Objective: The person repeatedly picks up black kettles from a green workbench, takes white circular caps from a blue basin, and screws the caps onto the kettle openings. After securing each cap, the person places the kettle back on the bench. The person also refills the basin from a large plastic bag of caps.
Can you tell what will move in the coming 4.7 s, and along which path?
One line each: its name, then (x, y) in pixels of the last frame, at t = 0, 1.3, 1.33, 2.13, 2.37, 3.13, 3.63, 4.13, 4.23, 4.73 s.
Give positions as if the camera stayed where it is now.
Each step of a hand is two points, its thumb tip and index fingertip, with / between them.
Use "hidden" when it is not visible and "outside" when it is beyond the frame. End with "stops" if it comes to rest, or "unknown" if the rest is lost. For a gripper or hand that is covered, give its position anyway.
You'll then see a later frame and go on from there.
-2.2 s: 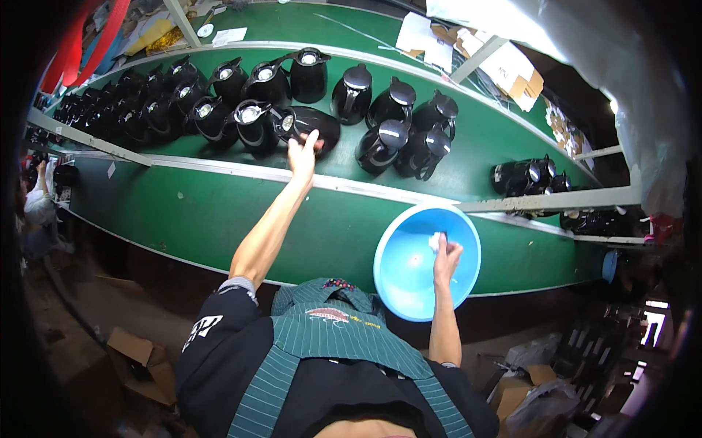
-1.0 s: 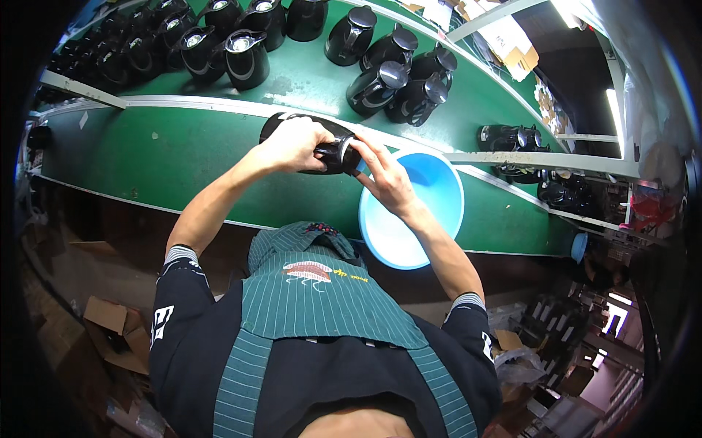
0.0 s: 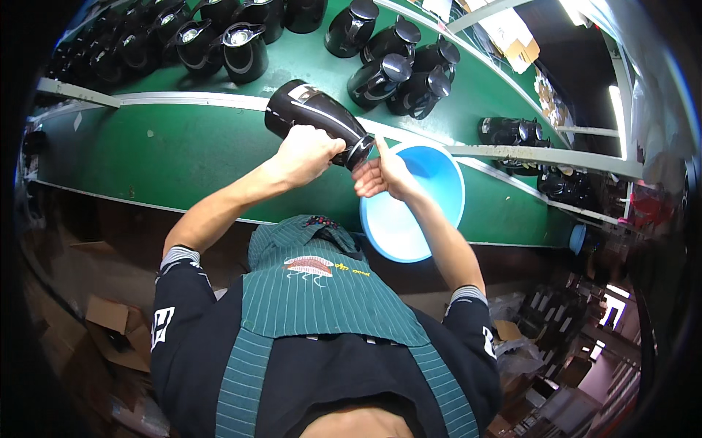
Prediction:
blue plastic basin: (412, 203) (409, 200) (407, 201) (403, 259) (402, 309) (381, 354) (437, 382) (485, 365) (484, 363) (502, 368)
black kettle: (316, 123) (334, 62) (334, 61) hidden hidden hidden hidden hidden hidden hidden
black and white cap: (361, 152) (336, 47) (338, 47) hidden hidden hidden hidden hidden hidden hidden
large clear plastic bag of caps: hidden hidden hidden hidden hidden (480, 361) (480, 361) (498, 367) (485, 376) (494, 387)
left hand: (328, 164)/(331, 152) (335, 72)/(322, 74) (337, 70)/(323, 74) outside outside (465, 429)/(464, 426) (481, 372)/(483, 373) (475, 385)/(472, 382) (473, 396)/(468, 394) (498, 410)/(488, 412)
right hand: (366, 145)/(355, 174) (402, 241)/(426, 251) (400, 241)/(417, 251) (376, 303)/(371, 296) (367, 331)/(362, 324) (360, 346)/(353, 341) (426, 373)/(421, 370) (489, 351)/(481, 353) (495, 349)/(486, 349) (513, 354)/(504, 352)

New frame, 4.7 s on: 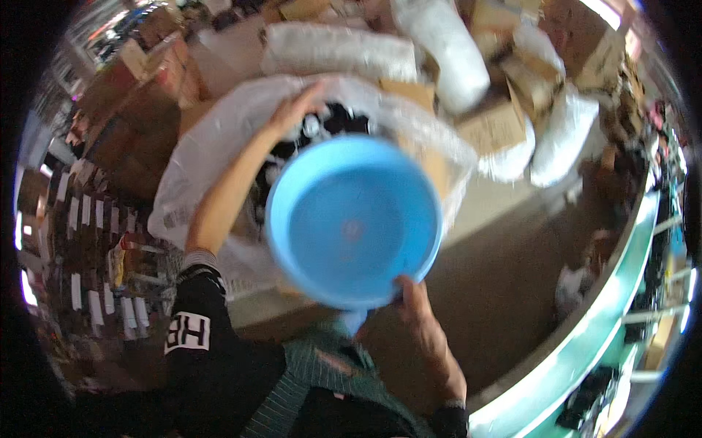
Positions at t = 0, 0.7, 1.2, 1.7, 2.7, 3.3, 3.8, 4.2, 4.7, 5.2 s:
blue plastic basin: (353, 222) (345, 119) (337, 160) (338, 155) (343, 182) (325, 171) (307, 162) (320, 172) (326, 185) (350, 242)
large clear plastic bag of caps: (302, 164) (286, 172) (302, 186) (311, 207) (324, 201) (315, 195) (306, 202) (313, 207) (284, 165) (284, 165)
pile of black and white caps: hidden hidden hidden hidden hidden (300, 168) (294, 161) (300, 173) (315, 179) (338, 238)
left hand: (318, 88)/(324, 84) (268, 53)/(289, 51) (279, 130)/(276, 106) (256, 115)/(252, 111) (249, 120)/(249, 119) (264, 90)/(265, 88) (267, 76)/(268, 76) (264, 76)/(263, 76) (258, 135)/(257, 103) (210, 261)/(240, 280)
right hand: (404, 271)/(401, 265) (351, 185)/(377, 153) (334, 203)/(363, 178) (323, 215)/(347, 204) (312, 213)/(360, 214) (293, 196)/(336, 200) (302, 193)/(301, 195) (326, 216)/(326, 219) (334, 235)/(333, 238) (342, 329)/(340, 320)

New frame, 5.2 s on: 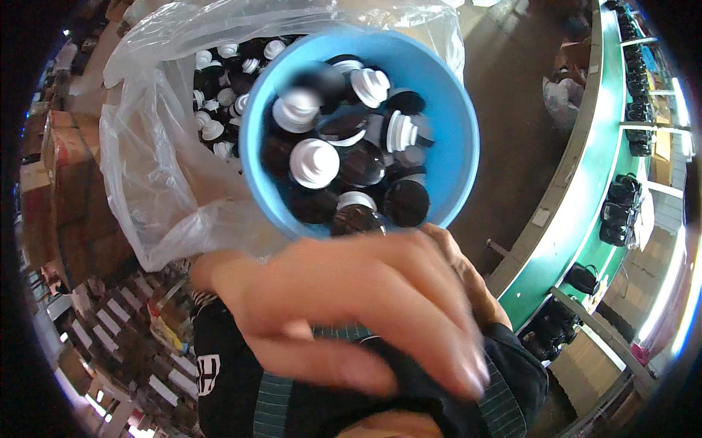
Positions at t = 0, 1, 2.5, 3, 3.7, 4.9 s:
blue plastic basin: (360, 140) (562, 124) (616, 89) stops
black kettle: hidden hidden (636, 79) (636, 79) (637, 74) (634, 57)
black and white cap: hidden hidden hidden (612, 78) (645, 75) (638, 64)
pile of black and white caps: (349, 145) (558, 120) (615, 85) stops
left hand: (385, 389)/(449, 358) (679, 135)/(673, 136) (553, 0)/outside (614, 58)/(615, 58) (629, 72)/(631, 72) (627, 62)/(629, 65)
right hand: (412, 234)/(401, 226) (559, 175)/(550, 169) (602, 70)/(613, 84) (607, 77)/(604, 88) (636, 71)/(638, 85) (629, 72)/(623, 74)

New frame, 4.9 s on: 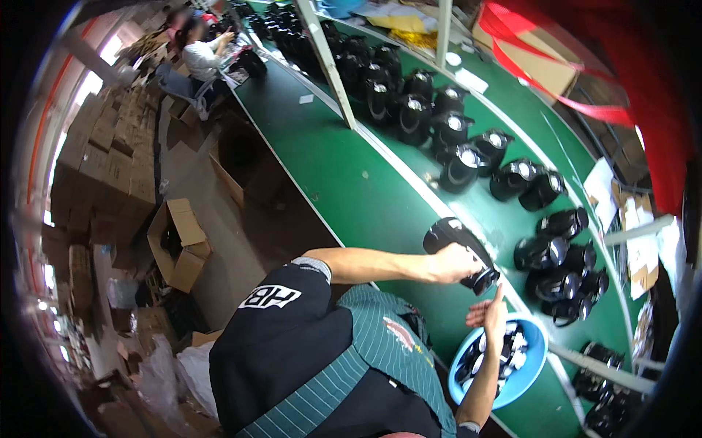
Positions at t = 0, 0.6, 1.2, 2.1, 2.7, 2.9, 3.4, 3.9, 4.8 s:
black kettle: (458, 252) (466, 242) (474, 247) (527, 219) stops
black kettle: (541, 189) (541, 189) (541, 189) (541, 189) (535, 184) (565, 167) (512, 231) (487, 255) (464, 246)
black and white cap: (486, 281) (480, 277) (482, 288) (534, 212) stops
black and white cap: hidden hidden hidden (487, 339) (505, 348) (522, 334) (531, 285) (533, 293) (489, 286)
left hand: (463, 274)/(470, 268) (464, 273)/(467, 270) (457, 274)/(460, 273) (517, 227)/(505, 222) (545, 171)/(549, 155) (568, 158)/(570, 144) (493, 237)/(491, 212) (467, 264)/(467, 239) (457, 280)/(472, 268)
right hand: (487, 290)/(484, 295) (497, 277)/(466, 298) (468, 282)/(472, 279) (462, 344)/(488, 328) (486, 341)/(501, 345) (510, 331)/(521, 331) (527, 292)/(529, 293) (517, 305)/(536, 290) (486, 287)/(484, 289)

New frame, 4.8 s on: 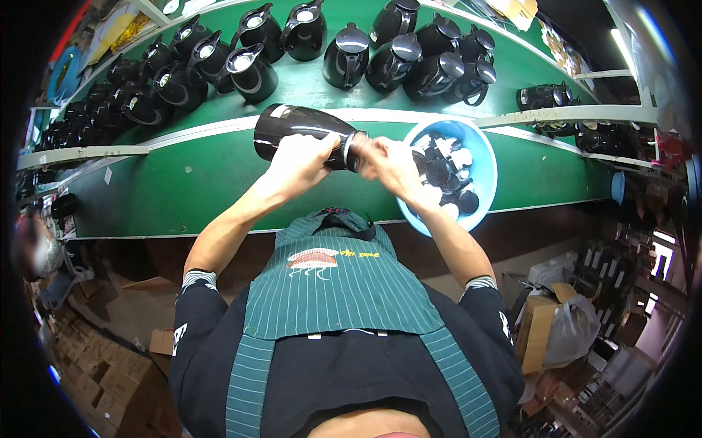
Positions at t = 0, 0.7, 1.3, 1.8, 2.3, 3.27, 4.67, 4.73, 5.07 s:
black kettle: (304, 136) (316, 132) (338, 85) (355, 69) stops
black kettle: (304, 32) (304, 32) (304, 32) (304, 32) (300, 73) (302, 131) (311, 28) (311, 27) (313, 35)
black and white cap: (355, 151) (363, 163) (342, 67) (362, 52) stops
black and white cap: hidden hidden hidden (436, 195) (437, 162) (350, 145) (310, 12) (309, 10) (312, 15)
left hand: (330, 167)/(331, 146) (333, 173)/(337, 169) (338, 98)/(321, 96) (330, 52)/(310, 48) (304, 86)/(287, 92) (315, 162)/(312, 162) (322, 36)/(311, 43) (320, 36)/(307, 44) (273, 71)/(247, 55)
right hand: (361, 147)/(364, 149) (362, 157)/(354, 162) (423, 190)/(432, 185) (426, 205)/(444, 189) (428, 157)/(440, 155) (334, 192)/(346, 210) (403, 183)/(426, 160) (403, 180)/(423, 155) (402, 174)/(411, 154)

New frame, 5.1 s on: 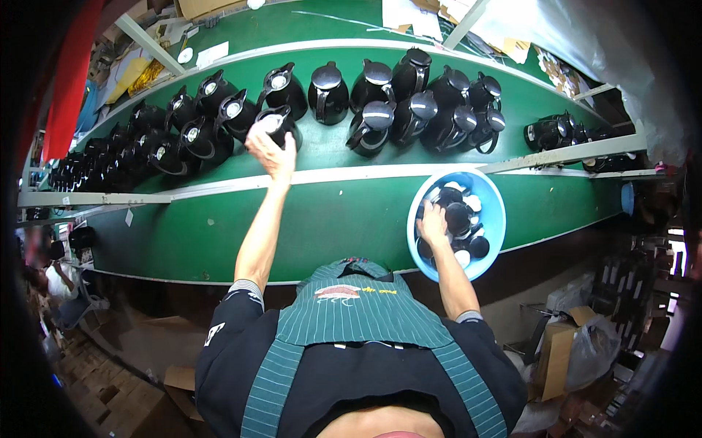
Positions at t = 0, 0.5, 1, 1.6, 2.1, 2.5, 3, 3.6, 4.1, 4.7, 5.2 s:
black kettle: (278, 129) (302, 175) (319, 195) (313, 206) (310, 222) (314, 196) (314, 194) (318, 149) (327, 124) stops
black kettle: (284, 91) (284, 91) (284, 91) (284, 91) (284, 91) (284, 91) (284, 91) (284, 91) (284, 91) (286, 176) (293, 219)
black and white cap: (429, 210) (409, 207) (363, 219) (357, 224) (346, 225) (357, 221) (357, 220) (321, 144) (326, 108) stops
black and white cap: hidden hidden hidden hidden hidden hidden hidden hidden (430, 229) (361, 203) (328, 219)
left hand: (292, 132)/(267, 117) (309, 198)/(295, 191) (334, 226)/(329, 220) (332, 227)/(331, 215) (320, 235)/(322, 215) (329, 222)/(334, 211) (333, 220)/(333, 216) (324, 165)/(313, 157) (297, 107)/(283, 106) (291, 181)/(274, 186) (312, 240)/(309, 222)
right hand: (419, 222)/(425, 202) (410, 203)/(413, 188) (356, 223)/(370, 200) (361, 231)/(355, 201) (365, 226)/(342, 215) (362, 199)/(353, 227) (347, 217)/(358, 202) (416, 247)/(426, 226) (418, 254)/(424, 220) (355, 225)/(372, 182) (342, 233)/(320, 208)

